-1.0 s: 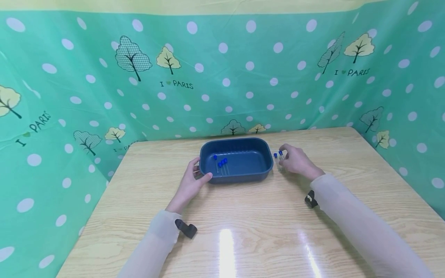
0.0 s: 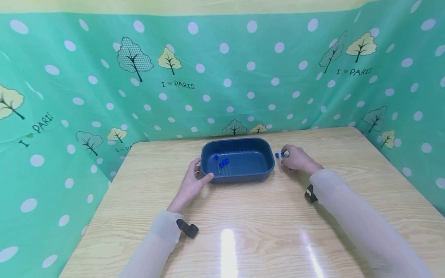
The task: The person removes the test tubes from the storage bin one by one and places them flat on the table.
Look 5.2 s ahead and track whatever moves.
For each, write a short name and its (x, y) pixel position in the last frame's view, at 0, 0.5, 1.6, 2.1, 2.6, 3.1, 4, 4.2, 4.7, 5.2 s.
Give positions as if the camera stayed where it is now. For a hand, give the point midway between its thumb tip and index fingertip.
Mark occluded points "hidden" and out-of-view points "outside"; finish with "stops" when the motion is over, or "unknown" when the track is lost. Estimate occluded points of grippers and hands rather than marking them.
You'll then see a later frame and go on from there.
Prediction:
right hand: (282, 157) (282, 157) (282, 156) (282, 156) (282, 156) (282, 153) (277, 151) (275, 152) stops

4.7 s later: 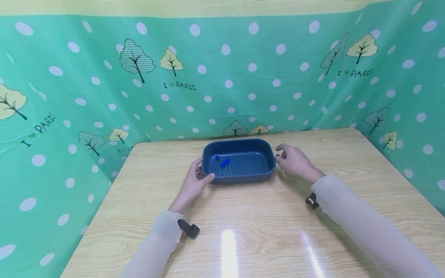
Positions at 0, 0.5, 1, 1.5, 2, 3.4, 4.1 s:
right hand: (275, 154) (274, 150) (270, 149) (263, 149) (253, 150) (238, 156) (235, 157)

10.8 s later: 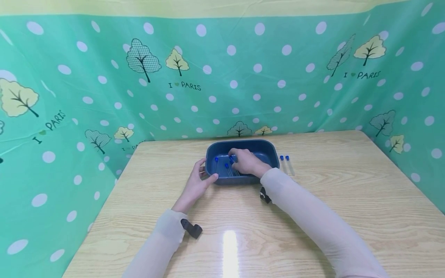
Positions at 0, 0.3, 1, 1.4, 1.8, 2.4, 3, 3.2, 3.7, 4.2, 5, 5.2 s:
clear test tube with blue cap: (234, 162) (234, 162) (236, 160) (237, 159) (240, 157) (242, 157) (247, 155) (248, 155) (253, 155) (257, 155) (263, 155) (265, 153)
right hand: (227, 160) (228, 159) (230, 159) (231, 158) (235, 156) (238, 154) (243, 154) (245, 154) (251, 153) (255, 153) (261, 152) (262, 151)

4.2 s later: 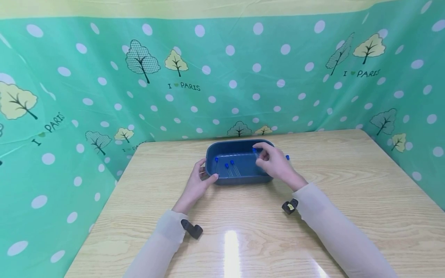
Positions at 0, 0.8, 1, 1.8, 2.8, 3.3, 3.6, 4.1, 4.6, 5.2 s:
clear test tube with blue cap: (257, 155) (263, 155) (265, 153) (271, 150) (281, 150) (284, 151) (287, 152) (289, 153) (292, 157) (294, 160)
right hand: (254, 153) (260, 152) (262, 151) (269, 148) (279, 147) (282, 148) (286, 149) (288, 150) (290, 153) (292, 156)

